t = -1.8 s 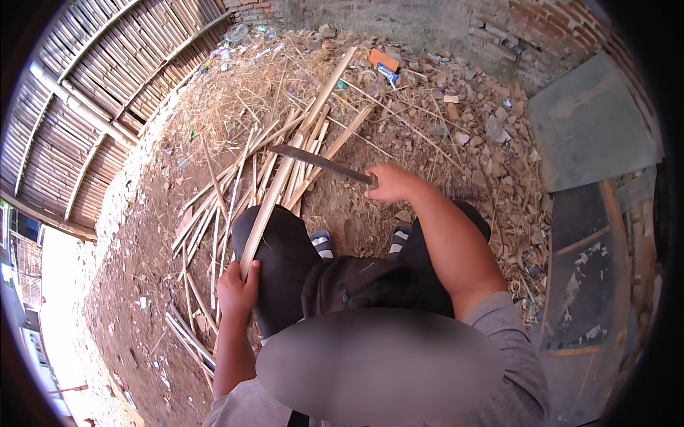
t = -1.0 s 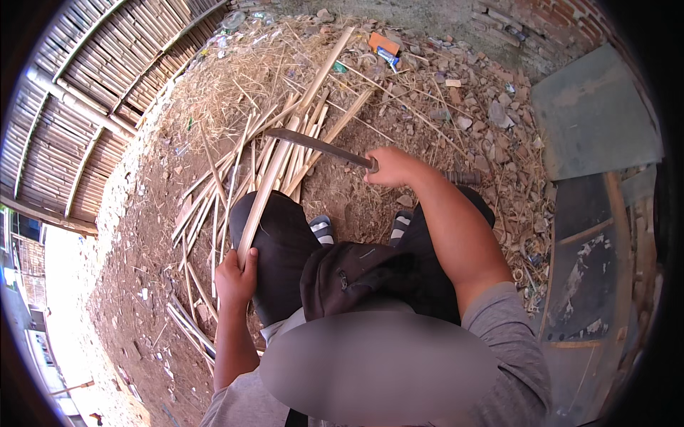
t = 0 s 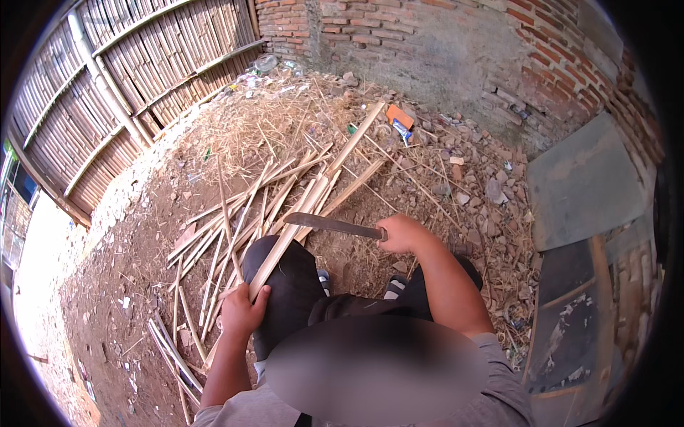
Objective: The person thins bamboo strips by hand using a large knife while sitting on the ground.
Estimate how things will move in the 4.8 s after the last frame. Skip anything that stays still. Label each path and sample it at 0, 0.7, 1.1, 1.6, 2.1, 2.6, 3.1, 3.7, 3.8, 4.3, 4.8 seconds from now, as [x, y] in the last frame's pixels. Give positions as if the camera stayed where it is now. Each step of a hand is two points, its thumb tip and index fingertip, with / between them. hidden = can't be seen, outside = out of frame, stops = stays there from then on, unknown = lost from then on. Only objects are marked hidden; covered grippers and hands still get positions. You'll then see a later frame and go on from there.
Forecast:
large dark-bladed knife: [339, 226] [353, 202] [345, 216] [370, 187] [341, 216] stops
right hand: [381, 243]/[382, 229] [384, 236]/[389, 225] [379, 244]/[382, 231] [392, 227]/[399, 213] [378, 244]/[380, 233] [381, 241]/[382, 231] [379, 241]/[383, 233] [378, 242]/[381, 230] [378, 242]/[381, 230] [377, 241]/[382, 233] [381, 238]/[383, 226]

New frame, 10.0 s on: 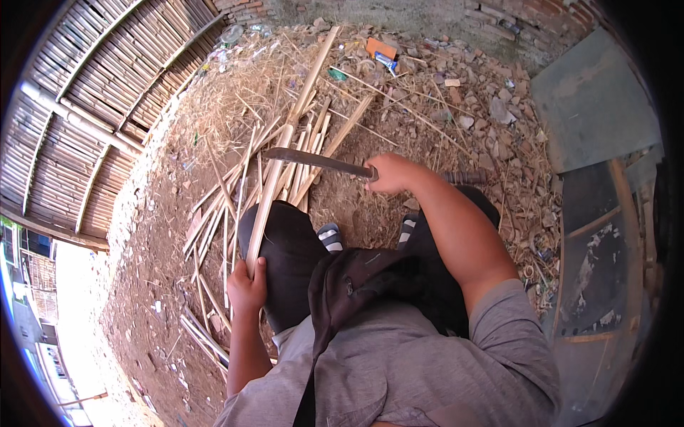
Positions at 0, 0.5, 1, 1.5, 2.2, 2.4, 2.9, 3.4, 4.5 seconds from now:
large dark-bladed knife: [324, 162] [323, 162] [322, 161] [331, 154] [313, 189] [315, 172] [301, 191] [319, 158] [334, 129]
long flat bamboo strip: [277, 165] [276, 167] [275, 167] [281, 168] [292, 156] [289, 156] [290, 155] [301, 148] [312, 146]
left hand: [262, 258]/[250, 277] [260, 259]/[249, 277] [261, 258]/[249, 277] [262, 258]/[247, 278] [265, 258]/[252, 276] [263, 258]/[251, 277] [262, 261]/[249, 279] [264, 259]/[250, 260] [266, 249]/[250, 265]
right hand: [369, 190]/[368, 173] [369, 191]/[368, 173] [369, 188]/[371, 177] [378, 184]/[381, 170] [364, 199]/[366, 181] [366, 195]/[372, 177] [357, 198]/[360, 181] [365, 182]/[366, 167] [380, 163]/[381, 154]

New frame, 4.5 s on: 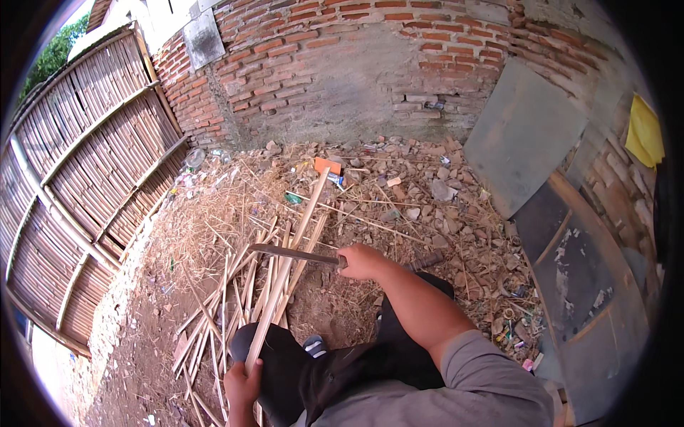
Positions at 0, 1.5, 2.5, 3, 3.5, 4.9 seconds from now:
large dark-bladed knife: [299, 254] [296, 268] [292, 291] [294, 259] stops
right hand: [342, 276]/[342, 267] [336, 284]/[337, 274] [338, 292]/[338, 285] [336, 283]/[336, 273] [337, 282]/[335, 267] [337, 287]/[335, 275]

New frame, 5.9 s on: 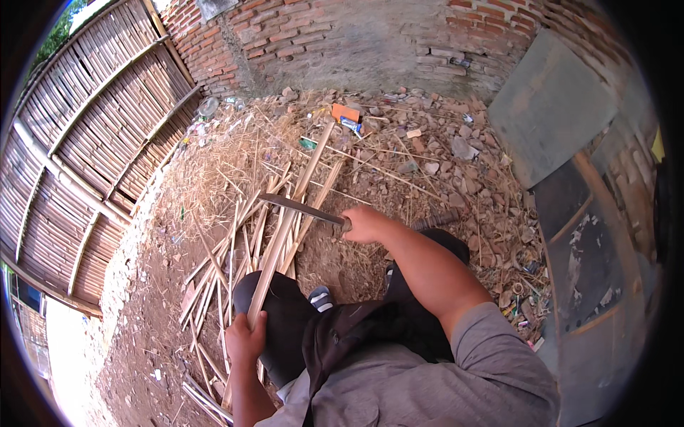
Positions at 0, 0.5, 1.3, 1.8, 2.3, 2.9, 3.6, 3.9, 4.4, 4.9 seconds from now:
large dark-bladed knife: [307, 209] [308, 208] [309, 209] [309, 210] [308, 210] [308, 210] [308, 206] [303, 210] [299, 227] [303, 214]

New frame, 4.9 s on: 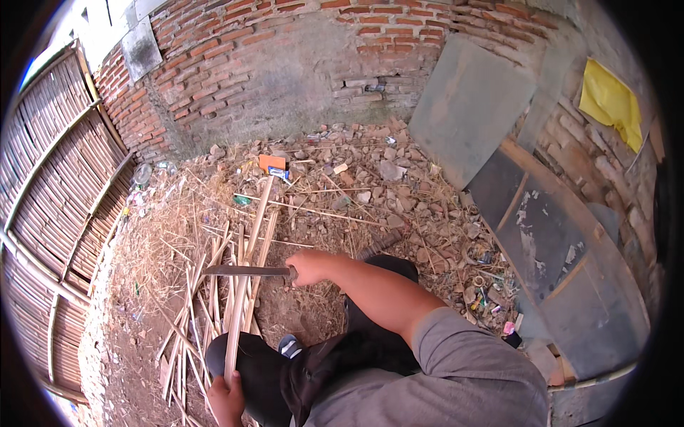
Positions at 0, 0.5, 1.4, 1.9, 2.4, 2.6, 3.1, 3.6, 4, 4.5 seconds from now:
large dark-bladed knife: [251, 271] [256, 266] [251, 301] [250, 266] [260, 251] [255, 263] stops
left hand: [234, 374]/[229, 386] [239, 371]/[227, 373] [239, 373]/[227, 378] [239, 373]/[228, 375] stops
right hand: [293, 283]/[293, 271] [302, 279]/[296, 269] [299, 294]/[289, 290] [296, 281]/[291, 273] [301, 270]/[298, 260] [299, 278]/[294, 267] stops

